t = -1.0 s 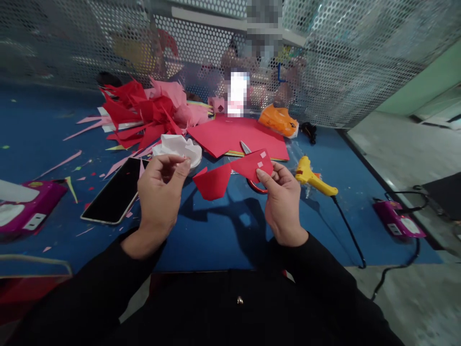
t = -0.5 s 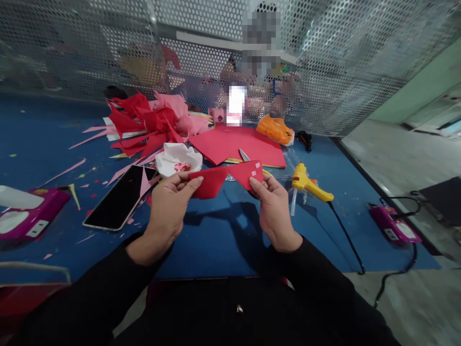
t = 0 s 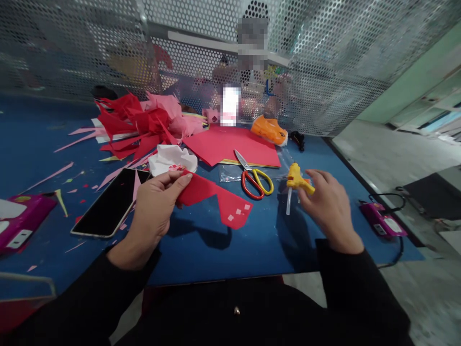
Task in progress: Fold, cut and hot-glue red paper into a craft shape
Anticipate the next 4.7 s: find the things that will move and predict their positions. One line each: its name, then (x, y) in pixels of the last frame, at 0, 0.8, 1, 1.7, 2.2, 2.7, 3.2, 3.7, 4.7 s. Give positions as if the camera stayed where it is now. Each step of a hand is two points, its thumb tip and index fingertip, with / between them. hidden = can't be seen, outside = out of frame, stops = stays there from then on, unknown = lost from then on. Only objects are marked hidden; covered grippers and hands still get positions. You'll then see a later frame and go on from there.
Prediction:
red paper cutout with small pale squares: (218, 192) (225, 199) (225, 198) (209, 199) (208, 200) (209, 200) (210, 200) (211, 200) (224, 199)
yellow hot glue gun: (300, 182) (329, 179) (268, 198) (239, 211) (238, 210) (240, 211) (241, 211) (242, 211) (253, 200)
left hand: (192, 174)/(189, 173) (206, 186)/(206, 186) (208, 186)/(208, 187) (206, 187)/(209, 187) (207, 187)/(210, 187) (207, 187)/(211, 186) (207, 188)/(210, 187) stops
right hand: (299, 189)/(299, 175) (304, 186)/(299, 182) (256, 211)/(249, 201) (228, 217)/(232, 216) (228, 217)/(233, 216) (228, 216)/(234, 217) (228, 215)/(235, 217) (228, 213)/(236, 217) (238, 207)/(238, 202)

